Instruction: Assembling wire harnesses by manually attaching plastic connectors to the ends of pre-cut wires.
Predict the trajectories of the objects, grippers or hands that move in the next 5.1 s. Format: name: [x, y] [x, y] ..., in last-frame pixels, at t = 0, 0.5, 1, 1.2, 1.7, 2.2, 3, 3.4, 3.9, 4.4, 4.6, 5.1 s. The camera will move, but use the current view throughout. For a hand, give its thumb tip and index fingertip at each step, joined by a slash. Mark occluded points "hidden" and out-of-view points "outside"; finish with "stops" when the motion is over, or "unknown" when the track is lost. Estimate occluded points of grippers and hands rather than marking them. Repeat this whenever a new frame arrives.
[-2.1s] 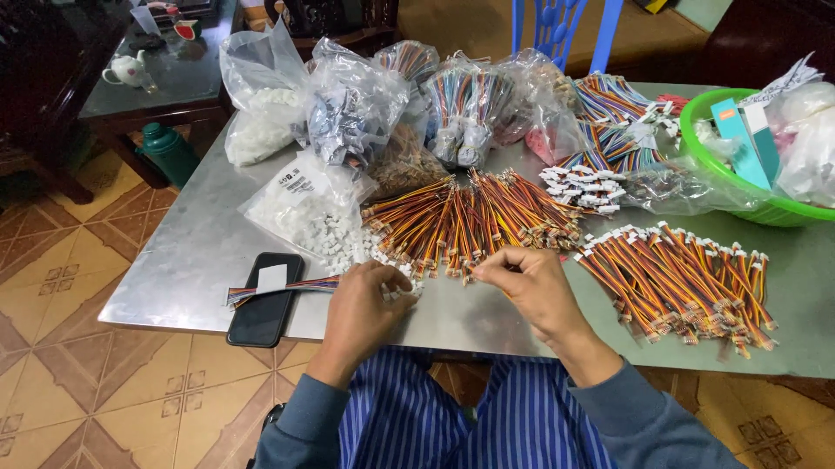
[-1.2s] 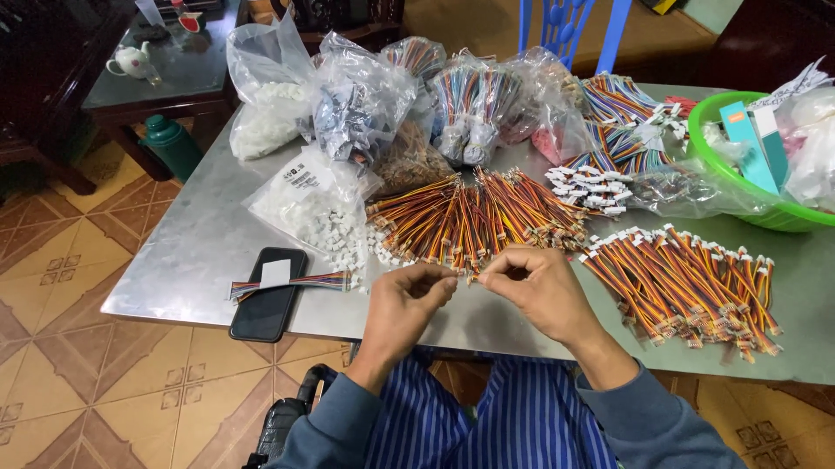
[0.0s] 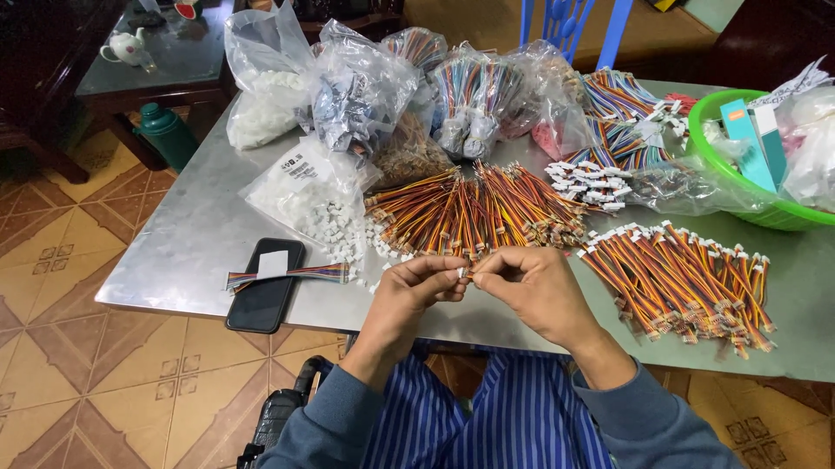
red-orange-yellow wire harness: [470, 275] [470, 275] [468, 274] [470, 277] [468, 274] [463, 277] [612, 252] hidden hidden hidden hidden hidden
small white plastic connector: [462, 272] [465, 275] [463, 274] [466, 278] [462, 275] [459, 274] [605, 230] hidden hidden hidden hidden hidden
red-orange-yellow wire harness: hidden hidden hidden hidden hidden hidden hidden hidden [445, 240] [469, 250] [476, 279] [499, 304]
left hand: [457, 275]/[463, 262] [458, 278]/[462, 266] [457, 276]/[462, 264] [460, 277]/[468, 264] [456, 276]/[461, 262] [454, 267]/[461, 271] [459, 250]/[450, 230] [428, 236]/[434, 234] [439, 282]/[423, 260] [466, 288]/[447, 271] [476, 303]/[458, 285] [467, 279]/[465, 270]
right hand: [473, 277]/[474, 285] [479, 280]/[472, 289] [477, 280]/[473, 287] [474, 281]/[468, 288] [474, 282]/[468, 285] [467, 277]/[458, 281] [608, 234]/[621, 247] [488, 268]/[478, 255] [461, 272]/[456, 250] [461, 279]/[463, 282] [476, 263]/[476, 261] [474, 262]/[477, 266]

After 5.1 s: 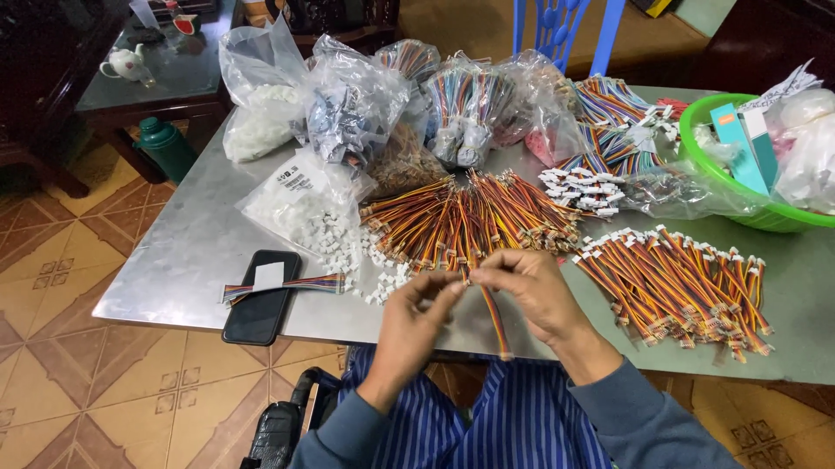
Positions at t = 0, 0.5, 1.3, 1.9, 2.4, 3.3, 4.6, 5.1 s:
red-orange-yellow wire harness: [493, 313] [501, 335] [469, 274] [466, 278] stops
left hand: [461, 288]/[459, 278] [464, 287]/[457, 287] [421, 298]/[420, 289] [445, 292]/[440, 286] [449, 275]/[449, 267] [451, 276]/[455, 270] [454, 283]/[455, 272] [456, 285]/[460, 272]
right hand: [468, 271]/[471, 274] [452, 307]/[458, 306] [471, 272]/[470, 274] [469, 275]/[467, 277] [473, 277]/[471, 277] [470, 285]/[464, 289] [472, 289]/[470, 297] [474, 281]/[466, 288]

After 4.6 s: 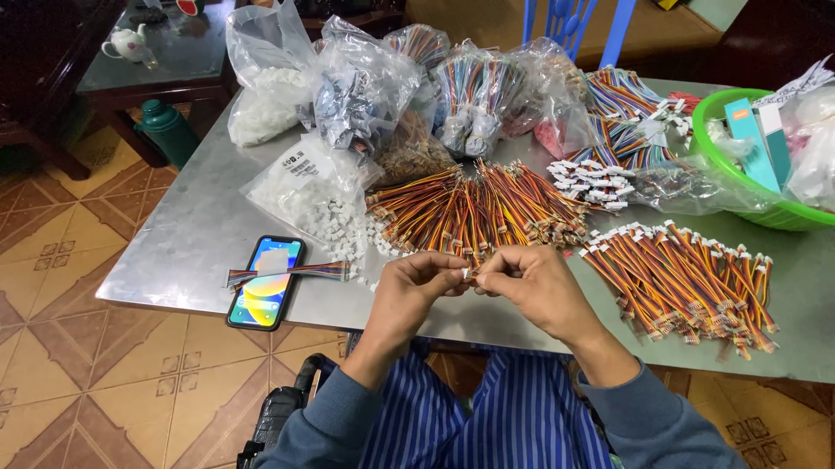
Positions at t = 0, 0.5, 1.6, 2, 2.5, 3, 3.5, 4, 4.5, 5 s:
red-orange-yellow wire harness: [474, 276] [472, 272] [468, 274] [499, 258] [615, 250] hidden hidden hidden hidden hidden
small white plastic connector: [467, 274] [466, 272] [464, 273] [491, 254] hidden hidden hidden hidden hidden hidden
left hand: [461, 273]/[463, 262] [463, 275]/[468, 263] [463, 277]/[467, 267] [460, 274]/[458, 258] [463, 265]/[455, 260] [446, 267]/[446, 264] [447, 264]/[445, 264] [423, 263]/[426, 257] [413, 248]/[427, 231] [413, 251]/[424, 223]
right hand: [480, 280]/[478, 288] [482, 272]/[475, 278] [475, 277]/[462, 282] [501, 258]/[497, 260] [609, 220]/[618, 225] [475, 278]/[457, 261] [471, 271]/[452, 254] [467, 265]/[455, 247] [459, 255]/[462, 245] [452, 258]/[452, 242]

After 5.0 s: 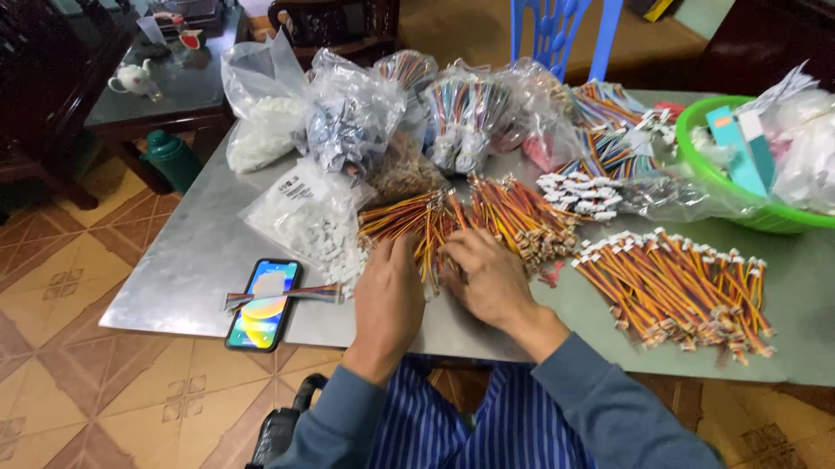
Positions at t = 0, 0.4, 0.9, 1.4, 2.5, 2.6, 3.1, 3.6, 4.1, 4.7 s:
red-orange-yellow wire harness: hidden [457, 247] [453, 271] [451, 275] [467, 359] [472, 358] [490, 361] [436, 299] [468, 284] [456, 278]
left hand: [405, 268]/[414, 241] [402, 255]/[411, 242] [452, 306]/[437, 287] [453, 313]/[432, 264] [447, 299]/[445, 302] [451, 299]/[449, 303] [454, 309]/[448, 315] [431, 289]/[419, 304] [427, 306]/[424, 292] [432, 282]/[428, 275]
right hand: [444, 274]/[444, 258] [453, 267]/[451, 234] [443, 303]/[446, 308] [444, 306]/[451, 305] [437, 323]/[451, 327] [440, 323]/[452, 327] [446, 324]/[468, 331] [436, 300]/[435, 306] [462, 279]/[463, 281] [466, 288]/[465, 290]

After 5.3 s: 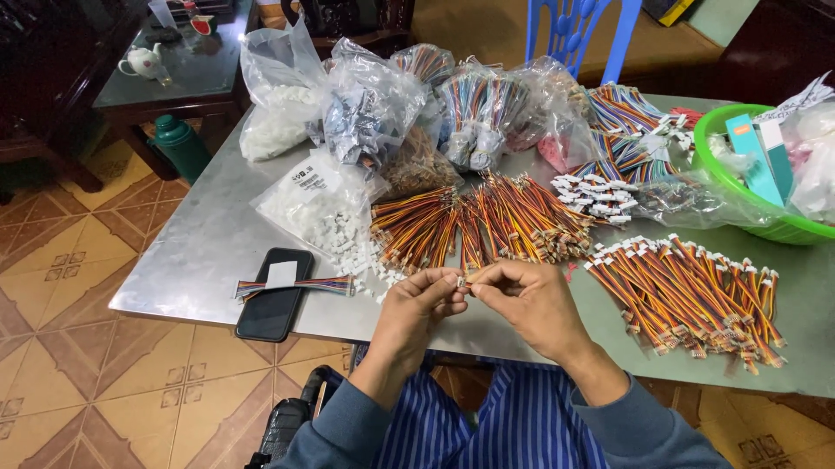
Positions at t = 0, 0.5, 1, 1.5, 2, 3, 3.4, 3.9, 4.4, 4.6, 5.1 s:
red-orange-yellow wire harness: [468, 284] [469, 286] [472, 289] [470, 288] [471, 288] [469, 290] [467, 288] [466, 295] [492, 284] [610, 261] hidden
small white plastic connector: [461, 281] [461, 283] [464, 287] [465, 287] [466, 286] [464, 289] [462, 287] [462, 293] [484, 281] [599, 240] hidden
left hand: [456, 276]/[462, 275] [458, 279]/[463, 277] [463, 289]/[466, 278] [457, 290]/[463, 278] [458, 290]/[464, 278] [458, 290]/[466, 280] [456, 288]/[462, 277] [459, 284]/[464, 291] [470, 289]/[471, 287] [460, 284]/[448, 277] [474, 276]/[470, 269]
right hand: [473, 289]/[469, 293] [475, 290]/[473, 296] [480, 293]/[476, 299] [475, 292]/[469, 293] [477, 293]/[469, 298] [475, 292]/[467, 292] [472, 292]/[466, 291] [463, 294]/[461, 299] [489, 286]/[486, 289] [607, 244]/[605, 245] [538, 266]/[533, 262]

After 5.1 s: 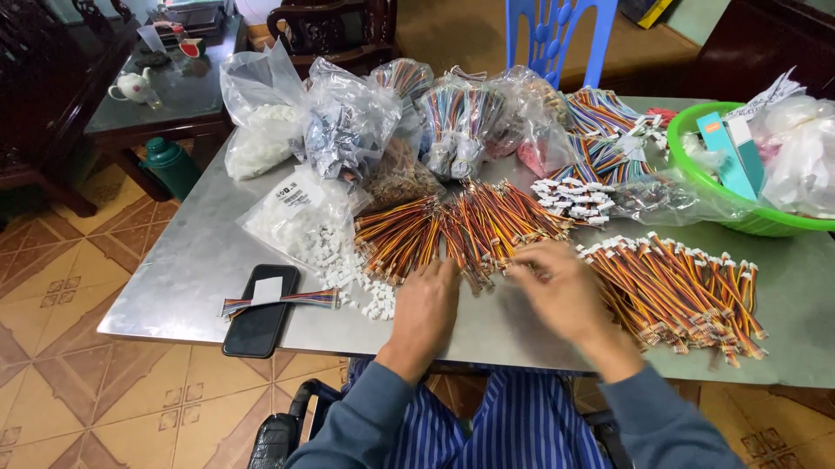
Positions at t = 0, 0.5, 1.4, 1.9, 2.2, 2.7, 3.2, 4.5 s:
red-orange-yellow wire harness: hidden hidden [437, 279] [450, 272] [456, 274] [469, 296] [465, 360] [444, 291]
left hand: [457, 283]/[454, 277] [415, 299]/[418, 290] [367, 271]/[383, 259] [440, 306]/[422, 285] [447, 311]/[432, 279] [463, 341]/[455, 314] [451, 303]/[444, 294] [437, 292]/[435, 285]
right hand: [519, 271]/[513, 267] [453, 302]/[447, 278] [428, 306]/[431, 278] [433, 303]/[435, 309] [441, 307]/[452, 310] [469, 280]/[474, 278] [434, 321]/[444, 325] [450, 293]/[448, 300]

